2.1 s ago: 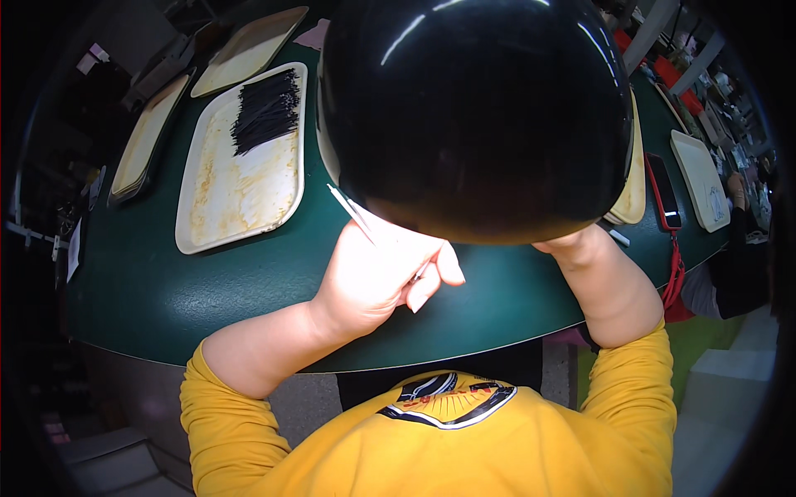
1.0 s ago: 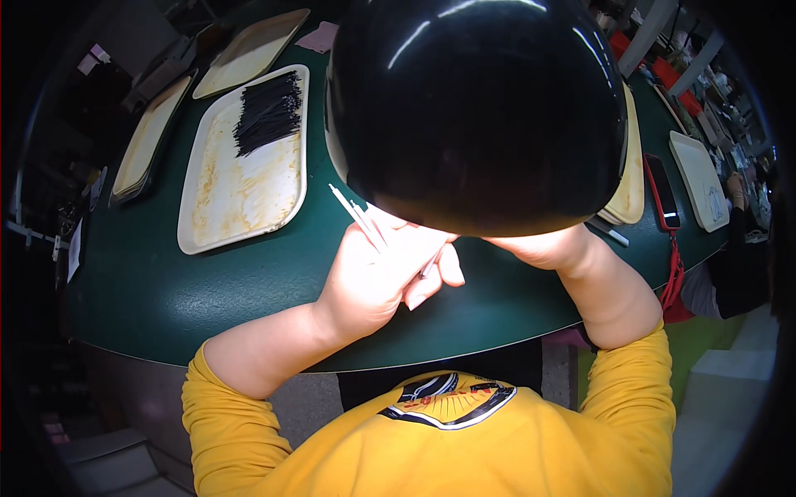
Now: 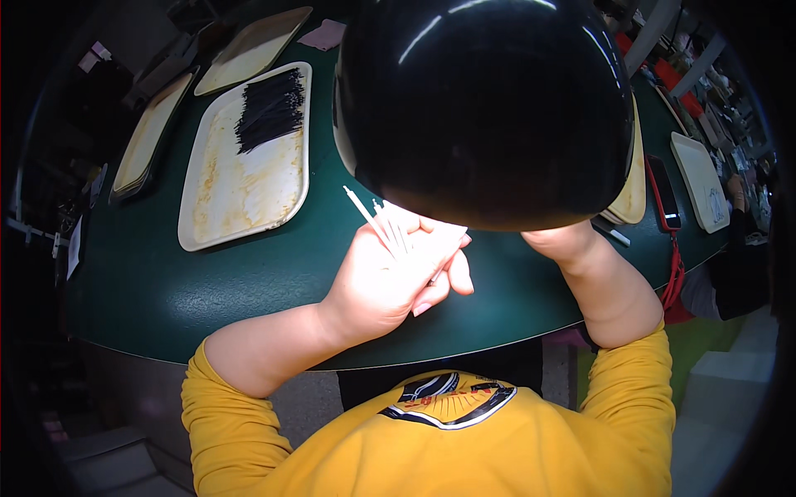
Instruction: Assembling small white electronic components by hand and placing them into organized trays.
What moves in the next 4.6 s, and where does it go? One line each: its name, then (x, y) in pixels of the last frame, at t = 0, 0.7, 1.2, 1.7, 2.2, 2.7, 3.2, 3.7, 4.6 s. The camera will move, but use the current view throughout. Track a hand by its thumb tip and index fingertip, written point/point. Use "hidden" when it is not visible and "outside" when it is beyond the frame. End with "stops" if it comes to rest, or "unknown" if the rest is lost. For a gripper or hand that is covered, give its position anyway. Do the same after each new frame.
small bunch of white wires: (392, 236) (392, 231) (389, 230) (383, 225) (396, 224) (420, 237) (437, 254) (454, 235) (450, 257)
left hand: (456, 234)/(467, 267) (451, 231)/(462, 234) (445, 221)/(465, 227) (448, 224)/(450, 260) (451, 222)/(466, 259) (463, 236)/(481, 254) (480, 265)/(494, 287) (476, 245)/(479, 234) (458, 240)/(470, 250)
right hand: (487, 196)/(486, 199) (466, 208)/(456, 201) (470, 209)/(448, 209) (469, 214)/(454, 188) (468, 205)/(455, 200) (459, 217)/(447, 204) (446, 234)/(433, 216) (467, 217)/(452, 191) (469, 220)/(469, 205)

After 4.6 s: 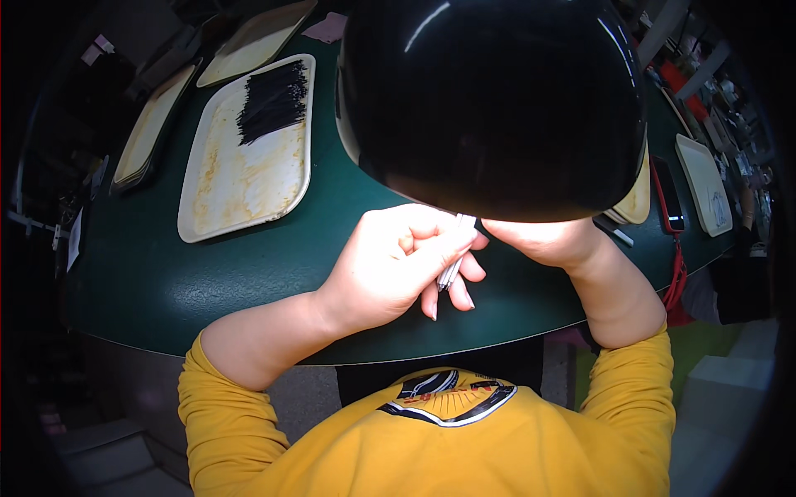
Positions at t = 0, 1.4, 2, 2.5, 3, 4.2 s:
small bunch of white wires: (456, 252) (458, 251) (455, 231) (457, 242) (462, 241) (455, 246)
left hand: (465, 235)/(477, 246) (468, 232)/(480, 240) (462, 238)/(462, 228) (457, 230)/(469, 237) (464, 232)/(468, 227) (459, 226)/(475, 233)
right hand: (477, 215)/(477, 199) (491, 198)/(482, 195) (476, 209)/(460, 186) (475, 201)/(460, 191) (507, 182)/(482, 191) (488, 193)/(471, 202)

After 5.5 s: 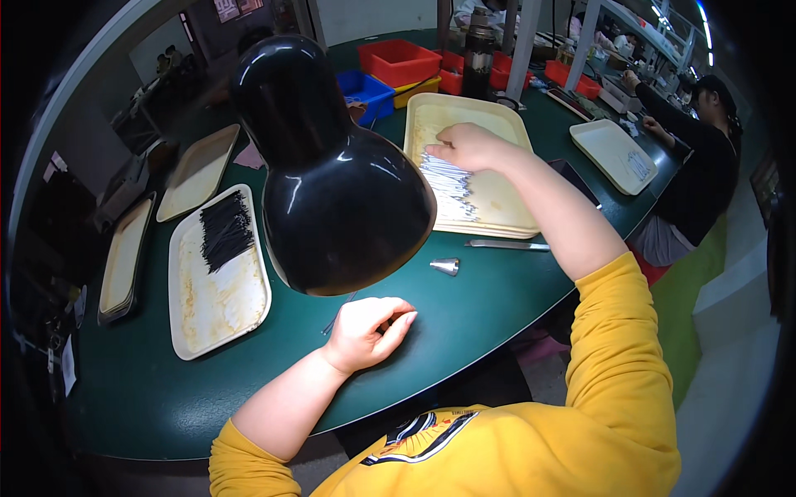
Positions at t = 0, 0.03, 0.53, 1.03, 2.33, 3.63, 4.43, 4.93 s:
row of white wires: (448, 193) (448, 193) (442, 182) (440, 169) (435, 126) stops
single white wire: hidden hidden hidden hidden hidden (437, 171) (567, 166) (621, 169)
left hand: (411, 320)/(410, 314) (411, 318)/(410, 314) (411, 315)/(409, 312) (408, 315)/(406, 313) (412, 324)/(412, 322) (398, 315)/(395, 306) (407, 328)/(409, 308) (443, 383)/(446, 329)
right hand: (432, 162)/(446, 149) (434, 162)/(448, 147) (447, 214)/(433, 145) (450, 197)/(444, 139) (434, 141)/(432, 109) (451, 101)/(466, 101) (449, 147)/(455, 143) (627, 182)/(630, 176)

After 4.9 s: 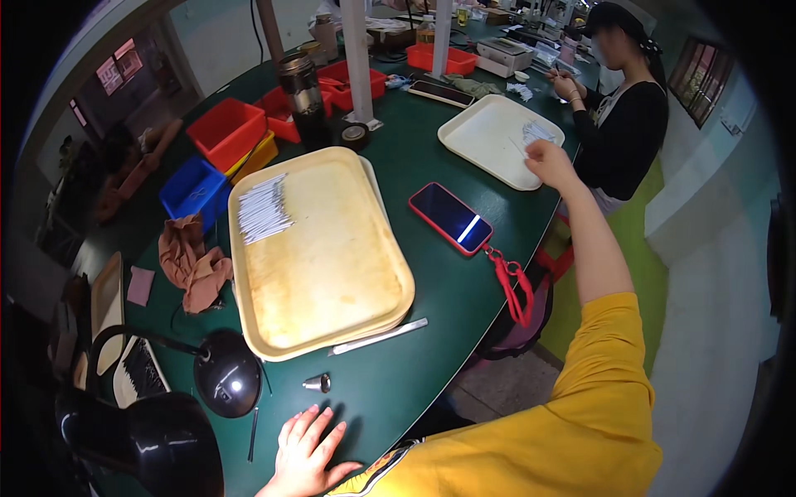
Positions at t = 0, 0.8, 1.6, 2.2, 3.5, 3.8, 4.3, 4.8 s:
thick bundle of white wires: (537, 133) (535, 133) (539, 137) (535, 135) (460, 303) (299, 443) (238, 462) (241, 451)
left hand: (364, 468)/(344, 428) (369, 445)/(361, 414) (365, 431)/(366, 410) (362, 430)/(364, 409) (372, 428)/(366, 412) (365, 450)/(303, 374) (259, 426)/(254, 411) (263, 423)/(254, 412)
right hand: (528, 162)/(529, 152) (541, 151)/(546, 125) (538, 149)/(549, 132) (537, 149)/(541, 134) (435, 297)/(445, 287) (315, 427)/(283, 391) (277, 454)/(243, 427) (297, 434)/(264, 410)

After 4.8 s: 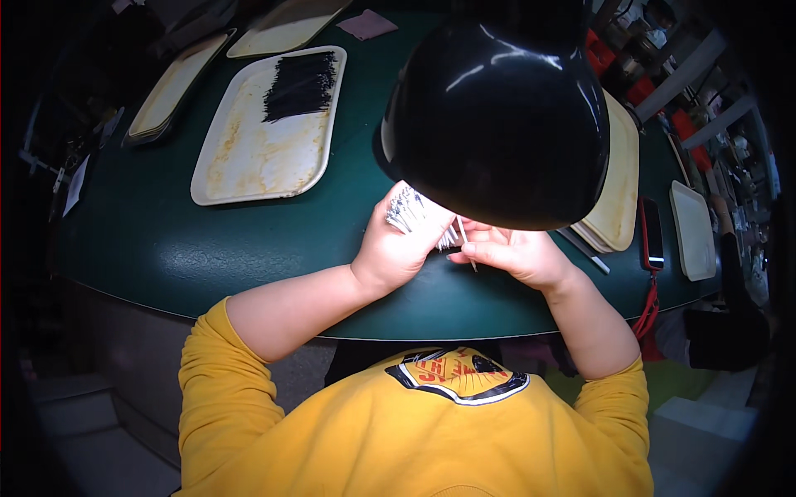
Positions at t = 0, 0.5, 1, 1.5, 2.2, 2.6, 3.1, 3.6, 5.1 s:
thick bundle of white wires: (420, 217) (403, 208) (440, 251) (420, 238) (412, 273) hidden hidden hidden (410, 280)
left hand: (448, 217)/(446, 199) (429, 191)/(438, 185) (467, 268)/(465, 252) (465, 257)/(472, 247) (449, 259)/(450, 243) (448, 266)/(455, 245) (450, 267)/(457, 243) (452, 264)/(459, 238) (445, 275)/(451, 251)
right hand: (470, 256)/(450, 207) (481, 226)/(485, 232) (491, 241)/(499, 209) (472, 217)/(464, 181) (474, 239)/(471, 185) (473, 238)/(471, 192) (471, 229)/(478, 172) (476, 232)/(489, 169) (494, 245)/(482, 194)

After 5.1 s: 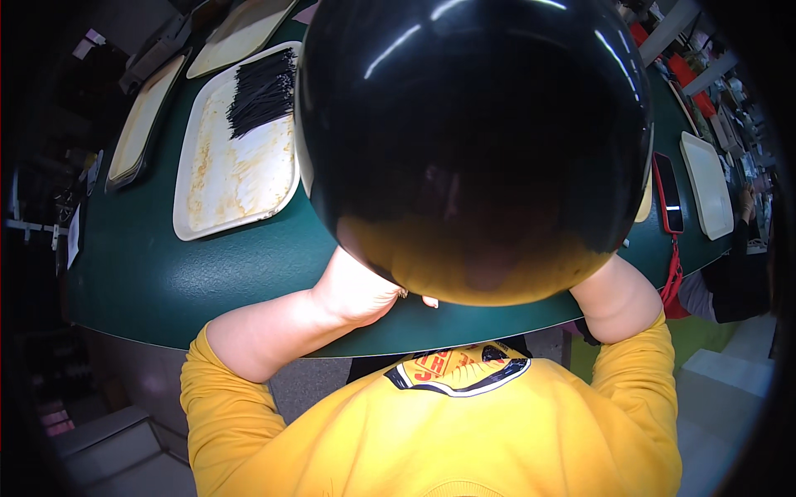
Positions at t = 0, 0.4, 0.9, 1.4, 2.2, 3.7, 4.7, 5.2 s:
thick bundle of white wires: (403, 293) hidden hidden hidden (417, 292) (418, 285) (439, 290) (420, 289)
left hand: (442, 281)/(445, 256) (442, 267)/(444, 255) (440, 256)/(444, 252) (434, 272)/(439, 251) (445, 277)/(454, 264) (442, 260)/(453, 250) (450, 270)/(456, 259) (449, 272)/(455, 261)
right hand: (491, 249)/(469, 190) (485, 212)/(478, 172) (470, 217)/(477, 204) (481, 212)/(484, 186) (471, 235)/(467, 157) (479, 226)/(473, 172) (467, 205)/(466, 167) (479, 227)/(467, 210)

